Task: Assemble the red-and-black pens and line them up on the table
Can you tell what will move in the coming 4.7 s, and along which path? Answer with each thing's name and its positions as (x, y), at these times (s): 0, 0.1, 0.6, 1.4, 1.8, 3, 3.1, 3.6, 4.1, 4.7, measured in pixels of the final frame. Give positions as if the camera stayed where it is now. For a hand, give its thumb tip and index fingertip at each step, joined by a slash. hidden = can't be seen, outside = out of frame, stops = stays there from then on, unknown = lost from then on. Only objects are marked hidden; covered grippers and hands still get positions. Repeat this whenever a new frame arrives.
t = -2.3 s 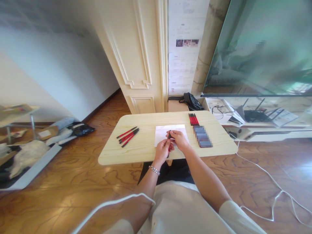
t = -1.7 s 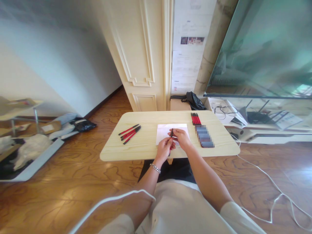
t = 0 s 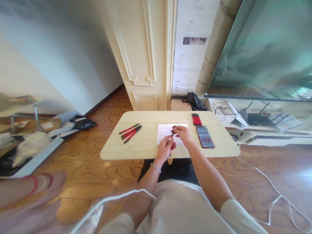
red pen barrel: (171, 140) (171, 142) (170, 147) (171, 146) (171, 148) (171, 148) (171, 148) (171, 147) (172, 149) (173, 154)
thin pen ink refill: hidden hidden hidden (171, 136) hidden (178, 132) (177, 136) stops
right hand: (174, 129)/(172, 129) (174, 128)/(173, 128) (171, 132)/(172, 131) (170, 130)/(170, 132) (174, 133)/(176, 137) (177, 129)/(177, 132) (177, 132)/(177, 135) (175, 132)/(176, 133) (176, 140)/(174, 146) (179, 133)/(179, 135)

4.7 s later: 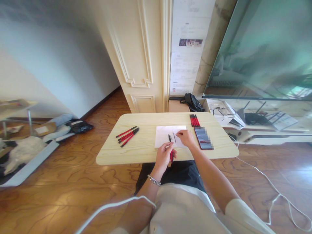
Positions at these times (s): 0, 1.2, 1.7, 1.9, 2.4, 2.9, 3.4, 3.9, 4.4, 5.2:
red pen barrel: (172, 157) (180, 141) (181, 136) (181, 138) (181, 138) (181, 138) (181, 138) (181, 137) (178, 134) (166, 138)
left hand: (174, 144)/(174, 143) (169, 142)/(168, 139) (161, 144)/(162, 141) (161, 145)/(162, 142) (160, 143)/(159, 143) (160, 144)/(160, 143) (160, 145)/(161, 144) (160, 145)/(160, 144) (167, 142)/(166, 138) (170, 141)/(170, 139)
right hand: (177, 134)/(177, 137) (179, 140)/(179, 138) (180, 136)/(181, 137) (182, 134)/(183, 136) (192, 133)/(190, 139) (192, 133)/(189, 138) (192, 134)/(189, 138) (182, 135)/(183, 136) (176, 131)/(176, 134) (176, 139)/(175, 139)

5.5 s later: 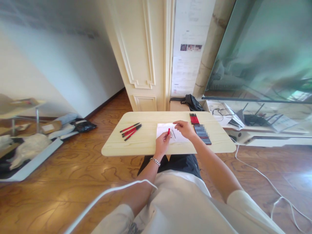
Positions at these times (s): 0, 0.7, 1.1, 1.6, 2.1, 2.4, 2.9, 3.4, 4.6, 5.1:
thin pen ink refill: (174, 134) (174, 134) (174, 134) (174, 134) (173, 132) (175, 130) (172, 120) (169, 127) (165, 125) (165, 126)
right hand: (176, 128)/(173, 126) (172, 128)/(171, 127) (172, 130)/(171, 129) (174, 131)/(172, 128) (174, 134)/(176, 133) (176, 132)/(176, 132) (172, 119)/(172, 119) (168, 129)/(168, 130) (170, 135)/(172, 131) (172, 135)/(173, 133)

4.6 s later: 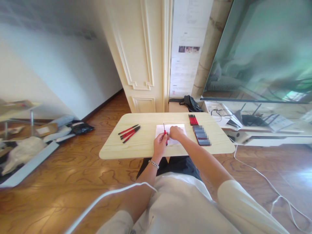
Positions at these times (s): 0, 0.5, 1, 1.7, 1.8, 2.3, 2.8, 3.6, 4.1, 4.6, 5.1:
black pen grip tip: (168, 136) (168, 136) hidden hidden hidden (167, 137) (173, 118) (171, 118) (169, 125) (170, 128) (170, 128)
right hand: (169, 136)/(172, 133) (172, 137)/(172, 134) (174, 120)/(173, 120) (170, 121)/(169, 122) (170, 123)/(169, 124) (167, 133)/(170, 135) (173, 120)/(172, 117) (171, 119)/(171, 117) (169, 128)/(168, 126) stops

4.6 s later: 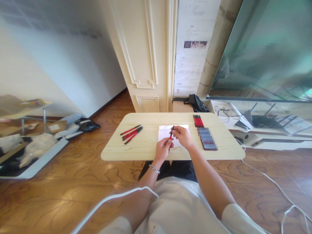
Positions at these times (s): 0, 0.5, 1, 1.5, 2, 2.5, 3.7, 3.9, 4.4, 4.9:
red pen barrel: (170, 139) (171, 138) (171, 139) (170, 139) (171, 139) (173, 139) (173, 143) (172, 145) stops
right hand: (173, 132)/(172, 130) (173, 132)/(172, 130) (173, 132)/(169, 131) (171, 133)/(174, 136) (174, 131)/(173, 132) (174, 130)/(176, 132) (174, 132)/(173, 133) (174, 131)/(172, 132) (174, 131)/(171, 132) (173, 132)/(173, 134)

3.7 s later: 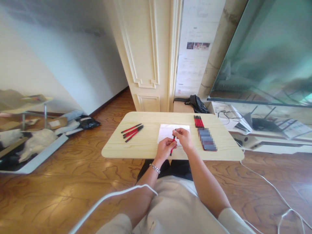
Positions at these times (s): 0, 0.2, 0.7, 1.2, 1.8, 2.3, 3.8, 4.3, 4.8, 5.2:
red pen barrel: (173, 142) (172, 144) (173, 145) (173, 145) (173, 136) (192, 133) (186, 135) (183, 137) (183, 136) (191, 130)
black pen grip tip: (175, 133) (173, 133) (173, 133) (173, 133) (159, 134) (184, 139) (175, 136) (174, 139) (174, 138) (184, 140)
left hand: (176, 142)/(176, 142) (175, 141)/(176, 142) (175, 141)/(175, 143) (176, 142)/(175, 144) (172, 135)/(171, 135) (165, 139)/(165, 134) (168, 144)/(169, 142) stops
right hand: (174, 131)/(174, 132) (175, 130)/(173, 131) (175, 131)/(171, 131) (174, 131)/(173, 133) (179, 136)/(177, 137) (200, 126)/(194, 129) (176, 134)/(178, 135) (174, 138)/(175, 139) (175, 136)/(176, 138) (192, 125)/(186, 128)

